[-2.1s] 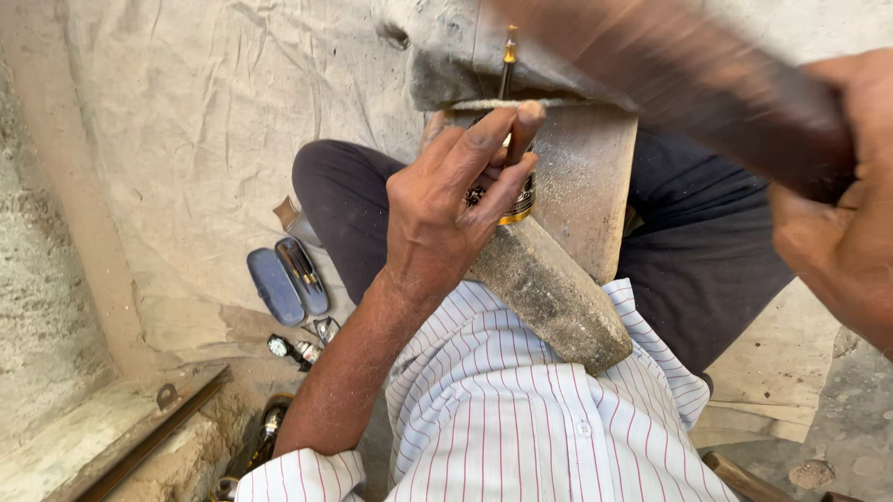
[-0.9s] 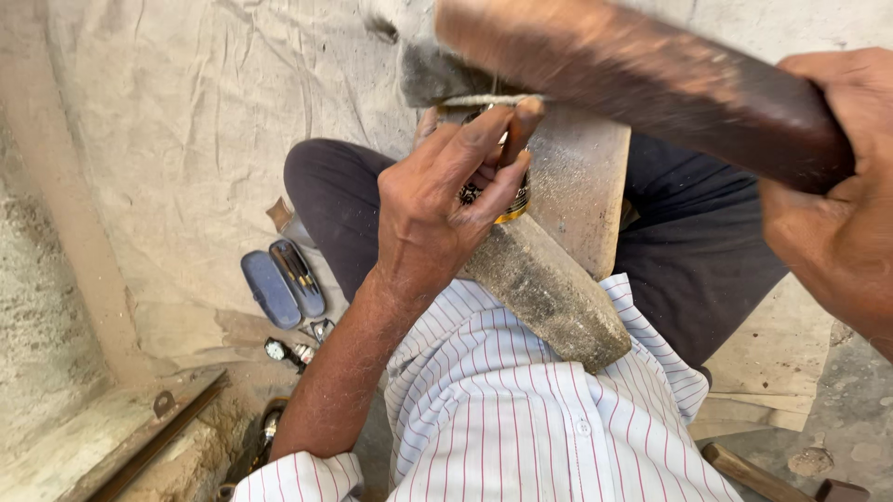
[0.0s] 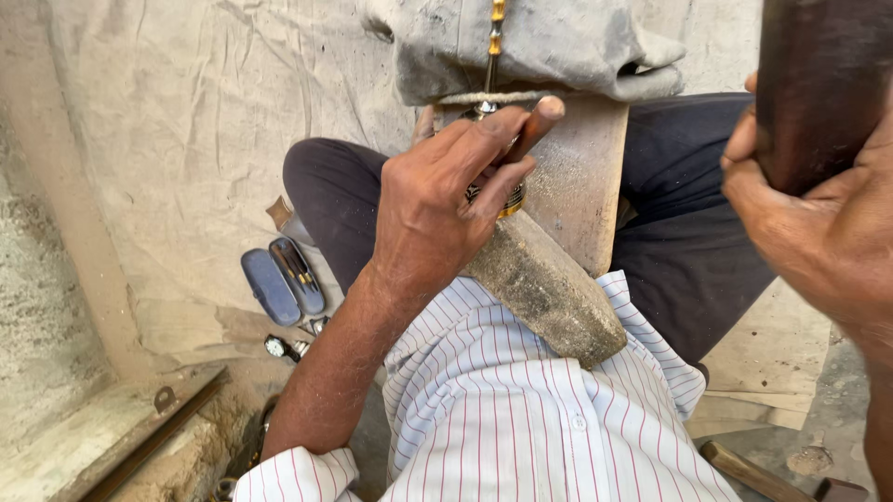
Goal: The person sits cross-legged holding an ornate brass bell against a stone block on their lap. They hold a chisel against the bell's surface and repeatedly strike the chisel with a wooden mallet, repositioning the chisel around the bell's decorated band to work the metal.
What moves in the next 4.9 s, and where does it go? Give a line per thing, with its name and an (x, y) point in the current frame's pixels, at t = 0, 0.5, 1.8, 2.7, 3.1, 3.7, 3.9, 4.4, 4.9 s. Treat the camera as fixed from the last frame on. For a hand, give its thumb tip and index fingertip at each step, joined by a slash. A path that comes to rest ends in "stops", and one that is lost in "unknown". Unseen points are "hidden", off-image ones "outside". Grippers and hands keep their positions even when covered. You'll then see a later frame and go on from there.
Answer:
dark wooden mallet: (823, 91) (737, 90) (759, 79) (720, 122) (866, 64) (854, 92) (889, 179) (861, 111) (864, 178)
wooden-handled chisel: (530, 134) (499, 137) (529, 141) (532, 146) (538, 144) (543, 145) (543, 146) (537, 145) (568, 152)
left hand: (529, 167)/(518, 112) (513, 175)/(497, 113) (526, 172)/(513, 114) (531, 170)/(523, 112) (534, 171)/(528, 119) (535, 175)/(529, 113) (533, 178)/(532, 117) (535, 178)/(529, 121) (546, 182)/(563, 125)
right hand: (736, 155)/(746, 92) (627, 173)/(649, 157) (679, 132)/(688, 87) (777, 171)/(791, 149) (808, 187)/(821, 169) (813, 192)/(826, 176) (815, 192)/(829, 176) (824, 218)/(830, 199) (792, 219)/(812, 212)

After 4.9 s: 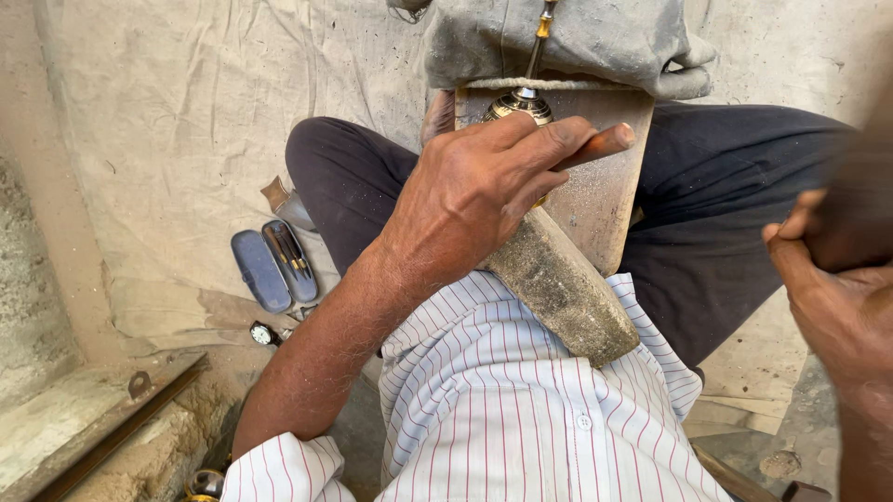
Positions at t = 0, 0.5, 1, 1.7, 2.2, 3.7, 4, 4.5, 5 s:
dark wooden mallet: (858, 195) (835, 282) (757, 369) (773, 345) (748, 355) (786, 266) (782, 277) (770, 214) (782, 207)
wooden-handled chisel: (589, 149) (549, 142) (481, 113) (490, 127) (475, 135) (588, 145) (588, 147) (609, 133) (613, 140)
ornate brass bell: (518, 119) (518, 119) (536, 141) (535, 154) (518, 159) (533, 207) stops
left hand: (563, 178)/(588, 121) (529, 185)/(537, 132) (503, 173)/(506, 98) (542, 194)/(524, 101) (540, 213)/(497, 120) (562, 178)/(599, 113) (573, 174)/(605, 123) (576, 163)/(624, 104) (586, 159)/(616, 122)
right hand: (787, 231)/(806, 225) (707, 253)/(741, 248) (614, 245)/(639, 245) (621, 243)/(647, 241) (606, 245)/(630, 243) (709, 266)/(754, 254) (696, 307)/(746, 257) (707, 291)/(736, 260) (708, 279)/(740, 263)

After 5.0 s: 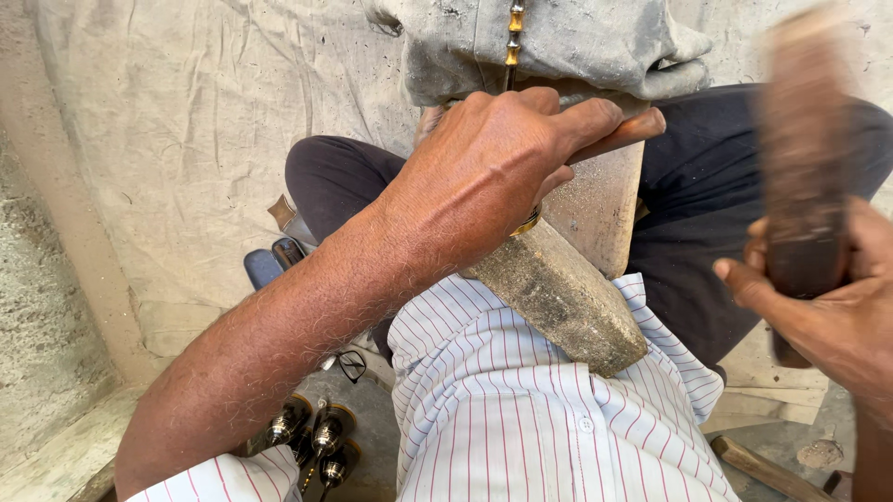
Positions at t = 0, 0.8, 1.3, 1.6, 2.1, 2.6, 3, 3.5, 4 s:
dark wooden mallet: (806, 188) (852, 220) (845, 229) (798, 187) (785, 219) (781, 243) (744, 253) (789, 248) (751, 230)
wooden-handled chisel: (611, 138) (615, 134) (606, 133) (615, 140) (602, 80) (616, 190) (617, 192) (621, 179) (617, 173)
left hand: (584, 159)/(612, 119) (588, 158)/(624, 106) (583, 161)/(616, 108) (587, 155)/(614, 117) (585, 156)/(615, 68) (619, 201)/(606, 175) (615, 203)/(608, 175) (611, 189)/(609, 164) (607, 188)/(616, 158)
right hand: (729, 268)/(763, 250) (745, 261)/(770, 242) (736, 266)/(761, 255) (722, 271)/(750, 246) (698, 280)/(718, 256) (678, 319)/(708, 293) (675, 318)/(707, 303) (684, 297)/(711, 286) (693, 294)/(715, 292)

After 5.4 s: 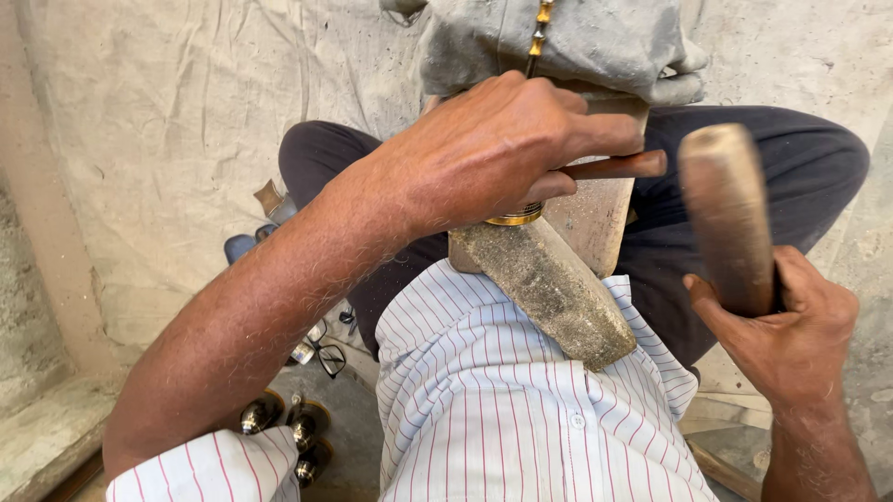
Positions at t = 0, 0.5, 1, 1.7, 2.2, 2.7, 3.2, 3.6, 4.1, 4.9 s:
dark wooden mallet: (731, 226) (764, 237) (810, 291) (648, 259) (662, 361) (662, 361) (609, 264) (697, 242) (641, 188) (655, 166)
wooden-handled chisel: (606, 169) (609, 168) (603, 170) (526, 109) (459, 167) (463, 185) (510, 179) (480, 176) (455, 202) (450, 195)
ornate brass bell: (516, 212) (516, 212) (516, 212) (516, 212) (510, 163) (517, 175) stops
left hand: (596, 183)/(617, 145) (589, 179)/(629, 146) (575, 191)/(618, 148) (513, 157)/(541, 92) (461, 189)/(456, 151) (478, 205)/(473, 166) (526, 206)/(508, 156) (513, 184)/(481, 156) (485, 191)/(454, 159) (480, 185)/(456, 155)
right hand: (697, 287)/(730, 272) (684, 288)/(714, 282) (708, 276)/(730, 274) (643, 297)/(672, 252) (591, 219)/(561, 149) (600, 193)/(591, 134) (615, 309)/(626, 262) (655, 322)/(663, 262) (741, 229)/(733, 189) (722, 213)/(708, 132)

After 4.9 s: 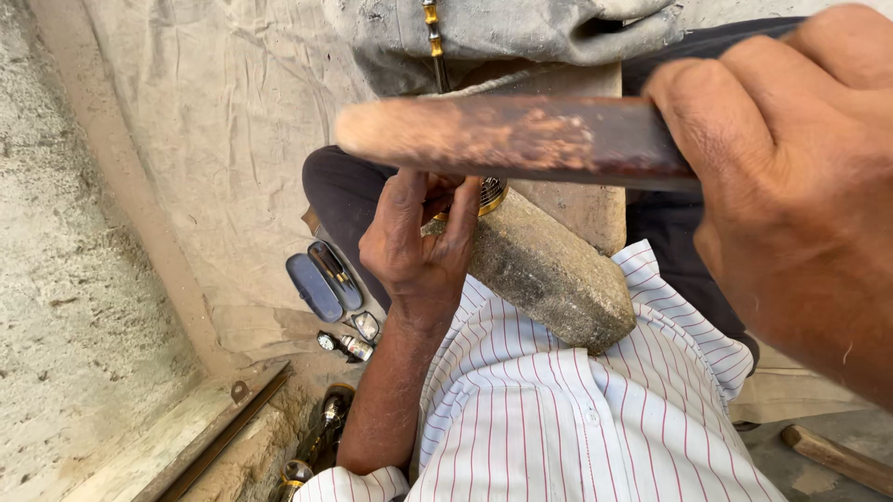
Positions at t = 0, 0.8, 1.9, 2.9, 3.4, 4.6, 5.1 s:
dark wooden mallet: (551, 139) (565, 70) (612, 74) (576, 100) (487, 87) (551, 95) (524, 67)
wooden-handled chisel: (438, 192) (454, 159) (472, 153) (430, 168) (437, 156) (455, 146) (460, 136)
left hand: (469, 177)/(433, 154) (481, 171)/(441, 132) (492, 170)/(459, 127) (467, 164)/(423, 143) (467, 162)/(428, 134) (482, 154)/(442, 107) (489, 155)/(455, 111)
right hand: (717, 163)/(664, 79) (718, 131)/(690, 63) (753, 139)/(732, 76) (776, 105)/(724, 58) (768, 136)/(695, 48) (751, 123)/(692, 41) (728, 102)/(692, 32)

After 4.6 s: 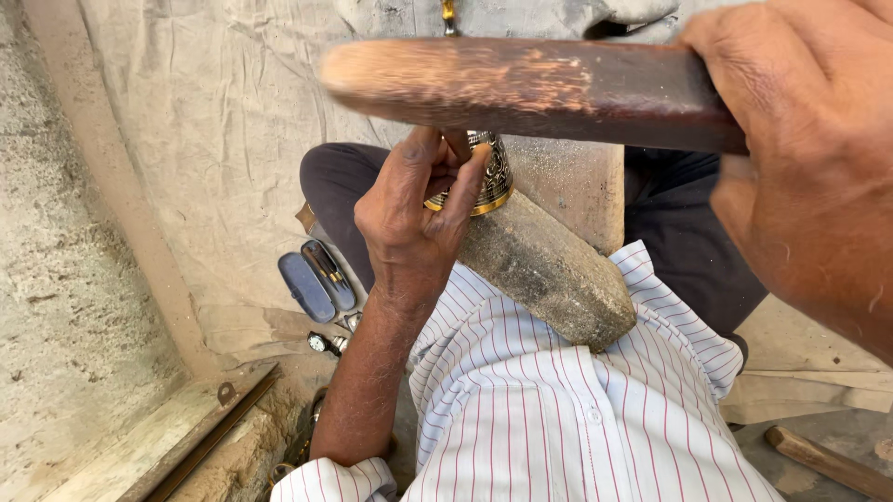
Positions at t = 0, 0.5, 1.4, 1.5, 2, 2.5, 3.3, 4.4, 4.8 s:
dark wooden mallet: (565, 92) (544, 63) (566, 55) (609, 85) (774, 103) (832, 121) (687, 43) (874, 156) outside
wooden-handled chisel: (458, 145) (463, 135) (470, 129) (479, 139) (532, 119) (468, 112) (490, 132) (574, 160) (585, 154)
left hand: (483, 154)/(446, 106) (491, 155)/(460, 110) (492, 153)/(463, 105) (493, 155)/(467, 100) (519, 161)/(520, 78) (492, 149)/(461, 81) (518, 154)/(480, 104) (564, 189)/(591, 122) (569, 189)/(607, 111)
right hand: (747, 128)/(694, 48) (726, 108)/(694, 38) (736, 115)/(708, 38) (718, 121)/(721, 42) (673, 147)/(704, 123) (725, 172)/(760, 118) (817, 101)/(843, 63) (762, 275)/(806, 232) (793, 279)/(861, 244)

